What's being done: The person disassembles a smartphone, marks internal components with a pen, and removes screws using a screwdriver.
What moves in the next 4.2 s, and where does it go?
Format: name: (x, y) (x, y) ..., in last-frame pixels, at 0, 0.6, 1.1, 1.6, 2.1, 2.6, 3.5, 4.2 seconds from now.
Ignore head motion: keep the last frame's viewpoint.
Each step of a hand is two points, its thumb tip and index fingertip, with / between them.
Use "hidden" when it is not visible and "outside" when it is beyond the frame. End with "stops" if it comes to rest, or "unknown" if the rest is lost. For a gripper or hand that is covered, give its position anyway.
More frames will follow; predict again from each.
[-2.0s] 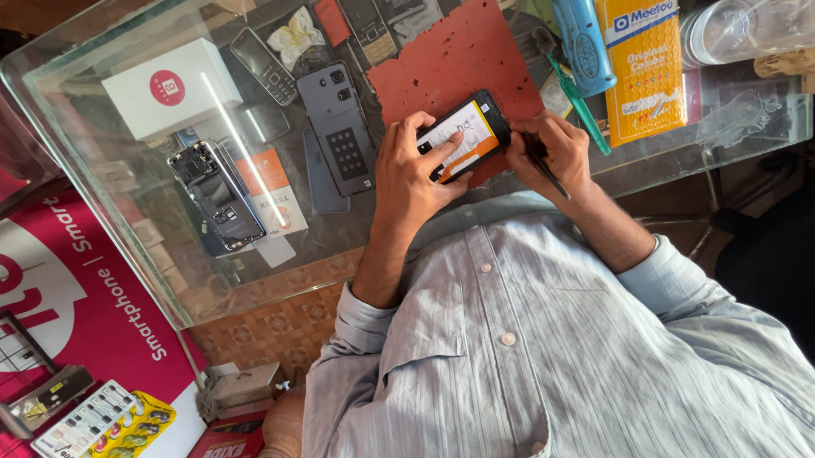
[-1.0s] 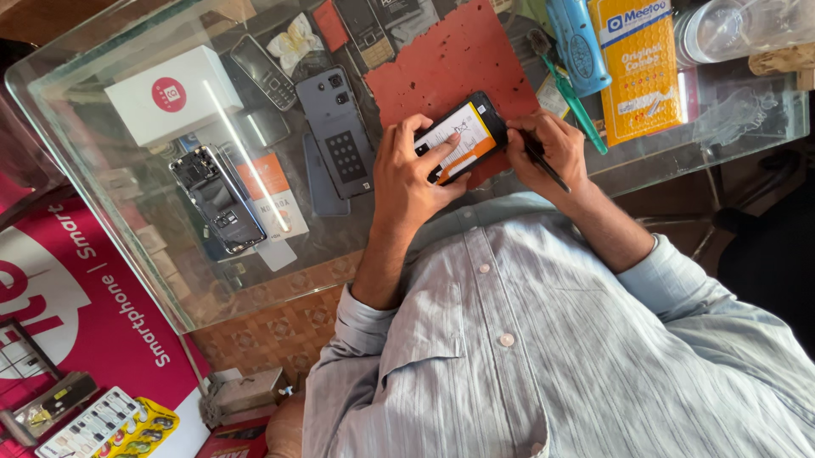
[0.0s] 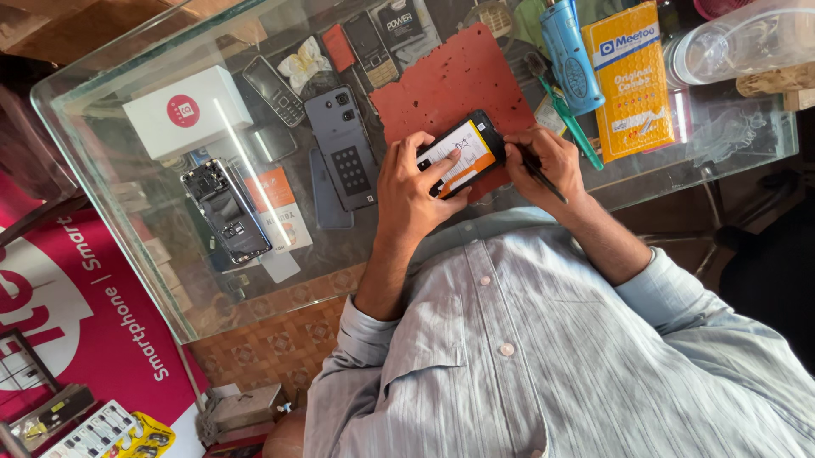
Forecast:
black metal tweezers: (537, 174) (537, 174) (536, 176) (535, 177) (546, 170) (559, 153) (560, 189) (564, 154)
left hand: (462, 190)/(457, 153) (462, 192)/(455, 153) (463, 191)/(457, 153) (462, 191)/(457, 154) (463, 191)/(457, 155) (484, 189)/(461, 145) (403, 127)/(413, 145) (433, 119)/(412, 92)
right hand: (510, 146)/(512, 141) (508, 149)/(510, 143) (506, 150)/(513, 141) (506, 153)/(513, 142) (512, 150)/(515, 150) (565, 127)/(535, 151) (532, 159)/(515, 146) (532, 113)/(536, 96)

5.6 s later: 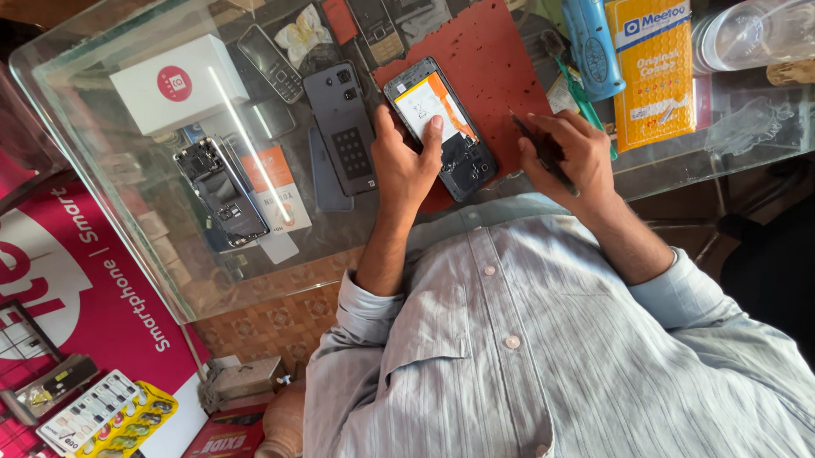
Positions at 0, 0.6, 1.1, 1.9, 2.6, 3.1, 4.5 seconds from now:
black metal tweezers: (545, 155) (525, 159) (525, 164) (521, 164) (521, 164) (517, 162) (516, 157)
left hand: (439, 116)/(409, 105) (444, 119)/(406, 86) (452, 128)/(407, 83) stops
right hand: (529, 144)/(531, 121) (499, 142)/(503, 117) (493, 138)/(493, 128) (489, 133)/(491, 128) stops

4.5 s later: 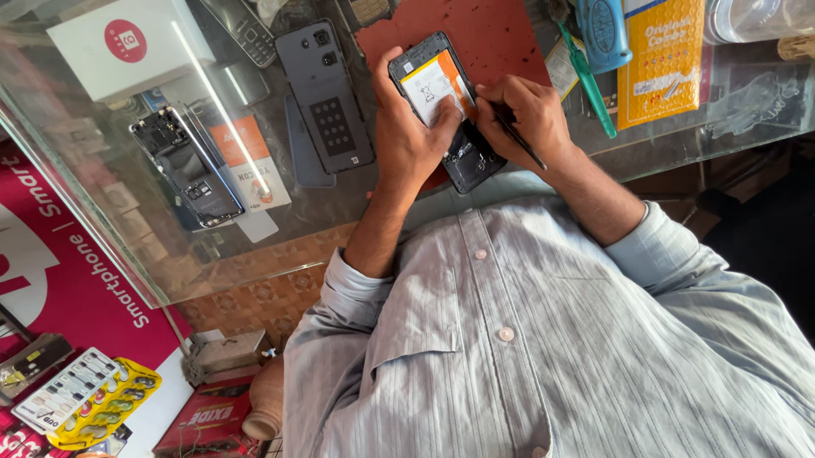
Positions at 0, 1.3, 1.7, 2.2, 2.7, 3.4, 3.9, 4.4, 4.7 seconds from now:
black metal tweezers: (513, 132) (496, 103) (498, 89) (492, 92) (493, 94) (503, 105) (505, 107) (501, 103) (494, 99)
right hand: (481, 103)/(491, 99) (464, 74)/(471, 65) (459, 55)/(466, 50) (453, 55)/(466, 50) (446, 68)/(455, 59) (466, 71)/(482, 71) (466, 70)/(482, 70) (470, 73)/(481, 70) (459, 62)/(469, 54)

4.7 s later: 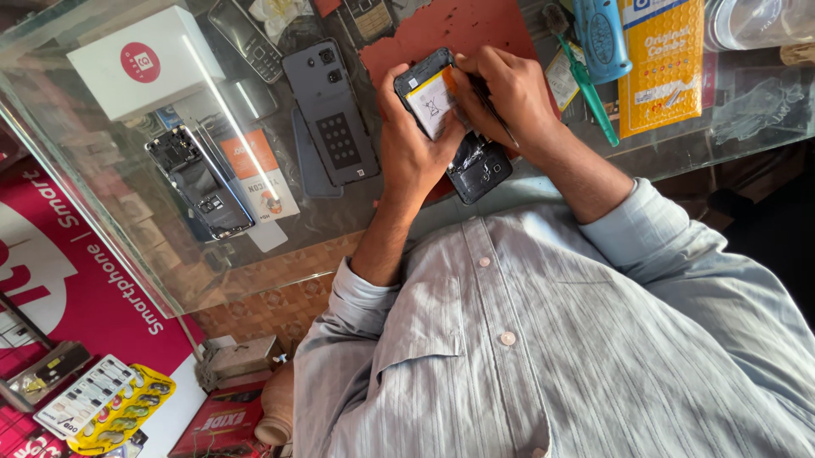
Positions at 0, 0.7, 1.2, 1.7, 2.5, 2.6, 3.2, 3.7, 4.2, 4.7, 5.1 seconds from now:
opened black smartphone with exposed battery: (450, 125) (445, 135) (429, 187) (414, 207) (445, 181) (447, 185) (448, 174) (435, 184) (433, 216) (437, 225) (437, 225)
black metal tweezers: (490, 112) (492, 116) (492, 94) (490, 118) (576, 182) (568, 185) (567, 192) (565, 189) (529, 202) outside (644, 70)
grey phone back cover: (329, 112) (329, 112) (329, 112) (329, 112) (329, 112) (329, 112) (329, 112) (329, 112) (329, 112) (329, 123) (341, 135)
left hand: (457, 110)/(404, 63) (456, 109)/(405, 64) (450, 112)/(400, 68) (433, 102)/(399, 65) (425, 136)/(397, 109) (425, 136)/(397, 101) (421, 133)/(394, 102) (421, 137)/(395, 108) (414, 124)/(374, 109) (360, 124)/(284, 115) (336, 146)/(306, 108)
right hand: (456, 77)/(465, 70) (458, 86)/(478, 84) (447, 53)/(462, 46) (482, 24)/(492, 28) (543, 129)/(543, 120) (537, 126)/(539, 115) (537, 137)/(539, 128) (534, 126)/(538, 118) (513, 131)/(502, 115) (658, 43)/outside (576, 71)/(581, 65)

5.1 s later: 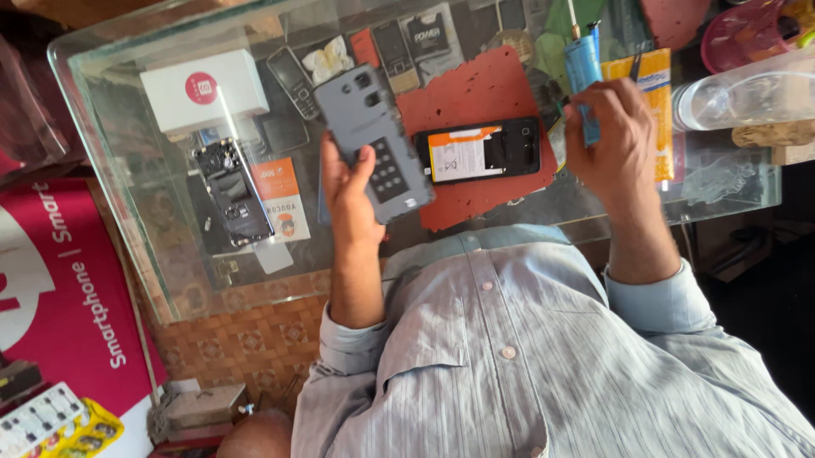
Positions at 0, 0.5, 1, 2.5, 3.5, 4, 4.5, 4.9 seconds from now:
opened black smartphone with exposed battery: (476, 151) (476, 151) (473, 142) (439, 95) (410, 95) (397, 101) stops
black metal tweezers: (634, 71) (634, 71) (634, 71) hidden (487, 119) (557, 142) (567, 178) (555, 175)
grey phone back cover: (373, 142) (437, 132) (372, 135) (436, 167) (440, 182) (482, 134) stops
left hand: (369, 148)/(348, 116) (451, 161)/(419, 115) (390, 152)/(366, 135) (446, 176)/(414, 158) (442, 179)/(423, 151) (490, 134)/(447, 89) (510, 134)/(476, 101) (508, 135)/(474, 102)
right hand: (573, 112)/(577, 108) (492, 193)/(500, 191) (480, 151)/(473, 97) (582, 130)/(564, 82) (463, 112)/(470, 86) (537, 128)/(535, 114) (535, 167)/(544, 166) (527, 169)/(533, 166)

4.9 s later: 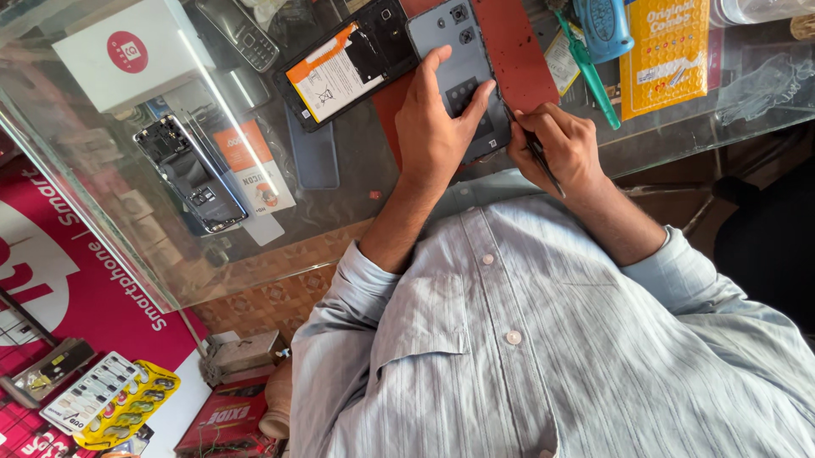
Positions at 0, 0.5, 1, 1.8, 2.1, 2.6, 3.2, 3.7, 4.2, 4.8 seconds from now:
black metal tweezers: (539, 158) (544, 149) (539, 152) (537, 151) (531, 141) (538, 146) (542, 151) (534, 145) (539, 146) (538, 154)
right hand: (517, 125)/(523, 122) (519, 117)/(527, 115) (514, 123)/(525, 122) (512, 118)/(522, 120) (507, 112)/(513, 106) (514, 114)/(524, 118) (511, 110)/(523, 116) (509, 112)/(515, 112) (508, 107)/(514, 107) (512, 117)/(527, 124)

